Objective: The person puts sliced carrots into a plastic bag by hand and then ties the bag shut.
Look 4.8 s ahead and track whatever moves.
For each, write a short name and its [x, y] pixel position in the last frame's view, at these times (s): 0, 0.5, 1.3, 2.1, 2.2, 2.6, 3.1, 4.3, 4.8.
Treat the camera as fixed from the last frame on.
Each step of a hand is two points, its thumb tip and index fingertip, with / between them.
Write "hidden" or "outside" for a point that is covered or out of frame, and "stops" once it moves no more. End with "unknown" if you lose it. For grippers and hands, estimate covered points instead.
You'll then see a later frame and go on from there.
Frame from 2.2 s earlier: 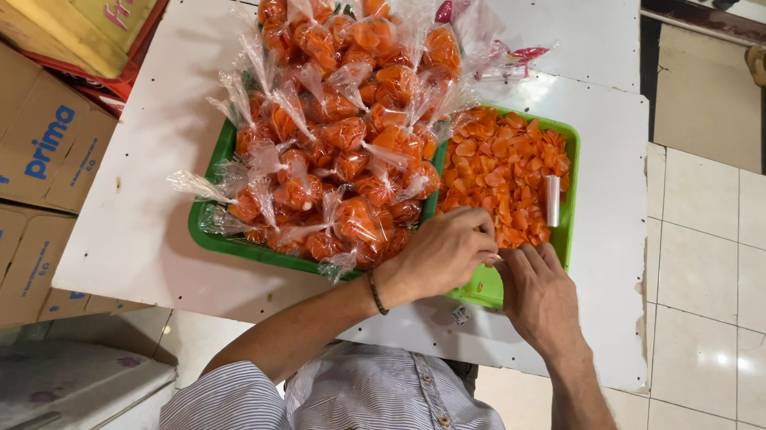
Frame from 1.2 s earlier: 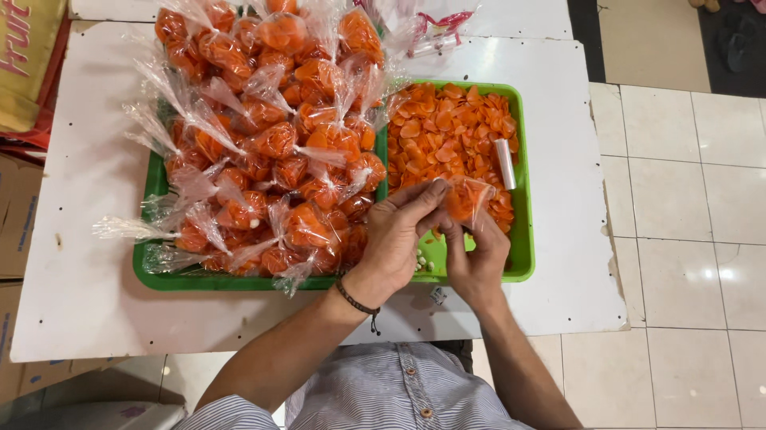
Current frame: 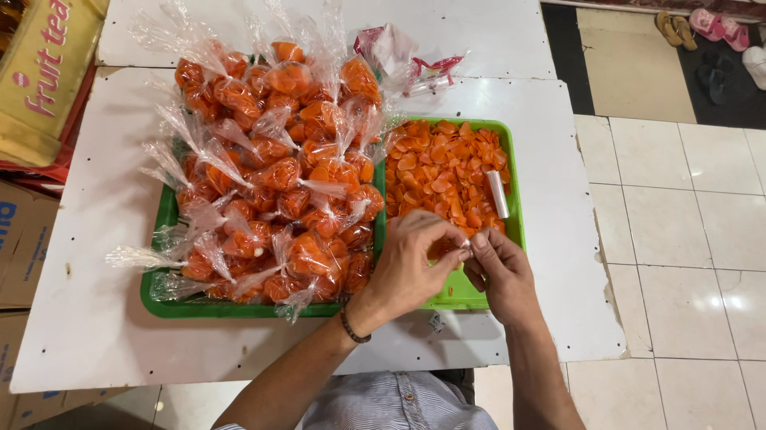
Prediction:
clear plastic bag of carrot slices: [450, 247] [442, 250] [435, 263] [447, 257] [443, 264] [401, 256] [338, 250] [353, 241] [353, 241]
small clear plastic bag: hidden hidden hidden hidden hidden hidden hidden [482, 220] [457, 257]
left hand: [463, 253]/[464, 245] [447, 245]/[450, 242] [442, 253]/[450, 248] [457, 254]/[458, 248] [461, 259]/[464, 256] [411, 248]/[410, 247] [359, 236]/[352, 234] [443, 240]/[439, 202] [443, 220]/[441, 235]
right hand: [479, 239]/[469, 256] [456, 248]/[455, 234] [454, 254]/[447, 241] [479, 219]/[474, 225] [488, 218]/[482, 224] [451, 217]/[446, 215] [445, 231]/[452, 231] [515, 197]/[508, 237] [496, 225]/[463, 238]

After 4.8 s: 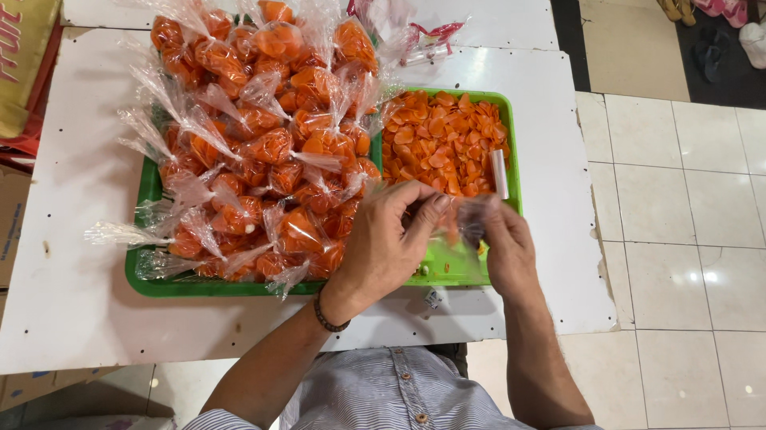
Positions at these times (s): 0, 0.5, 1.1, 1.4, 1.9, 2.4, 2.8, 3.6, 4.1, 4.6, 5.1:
small clear plastic bag: [457, 233] [443, 230] [448, 225] [452, 221] [466, 202] [454, 216] [451, 208] [456, 206] [454, 209] [450, 207] [444, 195]
left hand: [445, 194]/[442, 209] [470, 224]/[449, 197] [439, 192]/[444, 201] [438, 199]/[444, 210] [441, 199]/[447, 188] [442, 211]/[439, 201] [434, 198]/[436, 185] [438, 209]/[442, 201] [437, 204]/[439, 190] [434, 208]/[436, 202] [428, 193]/[432, 194]
right hand: [497, 200]/[463, 213] [465, 210]/[464, 199] [473, 198]/[461, 215] [482, 204]/[464, 234] [475, 218]/[480, 213] [467, 206]/[478, 204] [444, 228]/[469, 210] [469, 209]/[484, 203] [462, 225]/[479, 229] [466, 224]/[456, 224] [446, 209]/[448, 194]

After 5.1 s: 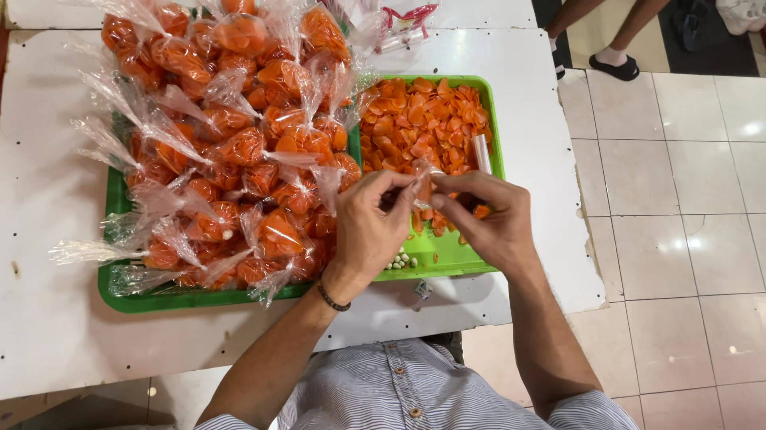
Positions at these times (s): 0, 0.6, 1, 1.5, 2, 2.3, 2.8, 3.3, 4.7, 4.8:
handful of carrot slices: hidden hidden [469, 187] [456, 180] [437, 185] [430, 183] [428, 182] [432, 189] [426, 174] [425, 174]
left hand: [409, 185]/[413, 186] [408, 185]/[409, 190] [410, 189]/[408, 190] [423, 185]/[423, 186] [415, 184]/[419, 175] [409, 184]/[416, 174] [413, 182]/[420, 174] [421, 180]/[420, 179] [411, 159]/[411, 159] [411, 159]/[410, 159]
right hand: [428, 201]/[428, 186] [430, 213]/[439, 193] [448, 184]/[445, 168] [446, 170]/[436, 158] [443, 188]/[429, 176] [439, 188]/[433, 176] [465, 166]/[456, 152] [438, 192]/[442, 174] [449, 192]/[454, 179] [452, 189]/[461, 183]

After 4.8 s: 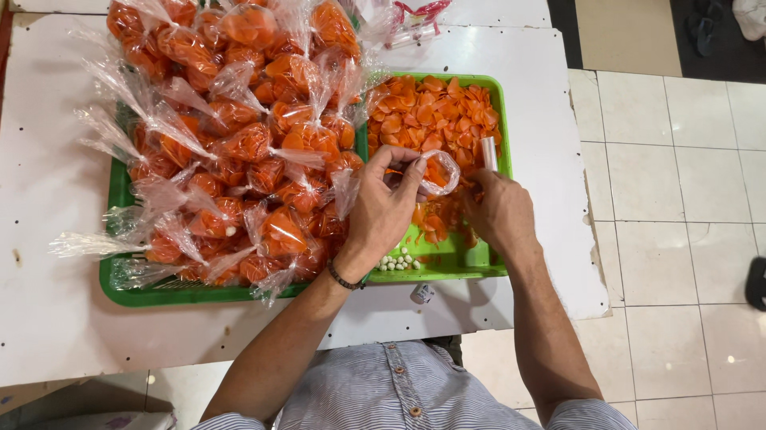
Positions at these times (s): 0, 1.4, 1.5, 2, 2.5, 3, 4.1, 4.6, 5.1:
small clear plastic bag: [437, 177] [442, 187] [439, 189] [439, 192] [433, 198] [433, 200] [438, 198] [434, 193] [436, 191]
handful of carrot slices: [434, 177] [440, 187] [438, 189] [438, 194] hidden hidden hidden hidden hidden
left hand: [421, 162]/[420, 161] [428, 172]/[427, 169] [427, 173]/[426, 171] stops
right hand: [460, 191]/[469, 185] [419, 212]/[429, 178] [425, 210]/[426, 184] [463, 170]/[471, 154] [437, 190]/[441, 171] [438, 183]/[443, 173] [460, 176]/[463, 164] [455, 174]/[457, 159] [441, 184]/[450, 164]

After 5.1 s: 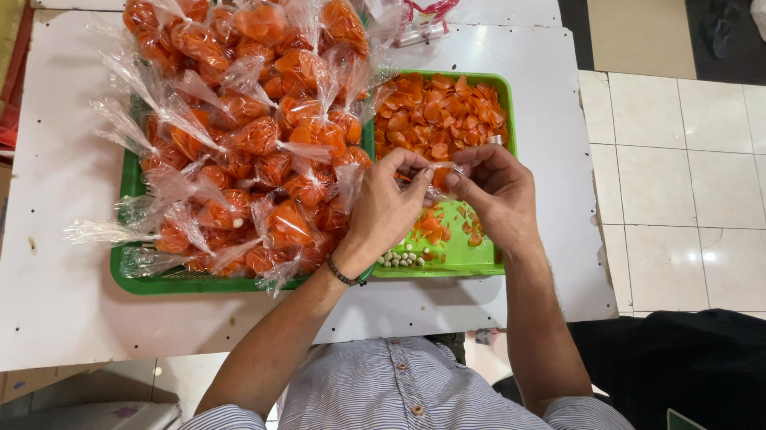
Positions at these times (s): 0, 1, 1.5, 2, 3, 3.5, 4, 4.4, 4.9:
left hand: [430, 172]/[430, 165] [426, 169]/[425, 166] [427, 176]/[424, 171] [433, 179]/[429, 181] [431, 160]/[433, 160] [434, 168]/[435, 167] [428, 165]/[432, 161] [436, 161]/[439, 157] [477, 180]/[490, 188]
right hand: [445, 178]/[454, 159] [464, 161]/[472, 153] [445, 184]/[448, 171] [452, 181]/[460, 162] [420, 210]/[426, 202] [475, 168]/[475, 156] [453, 170]/[455, 160] [473, 161]/[471, 150] [496, 128]/[503, 114]

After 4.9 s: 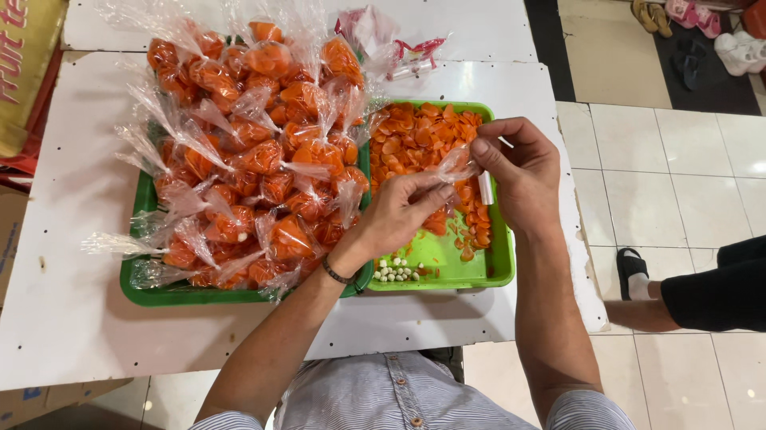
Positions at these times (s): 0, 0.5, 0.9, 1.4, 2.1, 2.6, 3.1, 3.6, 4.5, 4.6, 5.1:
small clear plastic bag: [440, 203] [433, 218] [433, 224] [437, 216] [430, 195] [428, 199] [429, 198] [427, 194] [417, 204] [414, 208] [412, 212]
left hand: [461, 188]/[473, 196] [446, 215]/[452, 224] [449, 226]/[454, 224] [436, 190]/[447, 207] [427, 172]/[441, 173] [429, 176]/[437, 172] [426, 172]/[435, 167] [422, 171]/[430, 165] [417, 189]/[419, 190] [413, 192]/[418, 194] [416, 201]/[420, 204]
right hand: [478, 145]/[483, 134] [463, 145]/[466, 147] [449, 152]/[452, 172] [463, 132]/[478, 170] [427, 205]/[448, 173] [411, 223]/[460, 181] [414, 215]/[461, 178] [431, 209]/[471, 174] [445, 197]/[449, 201] [434, 207]/[448, 219] [467, 194]/[458, 196]

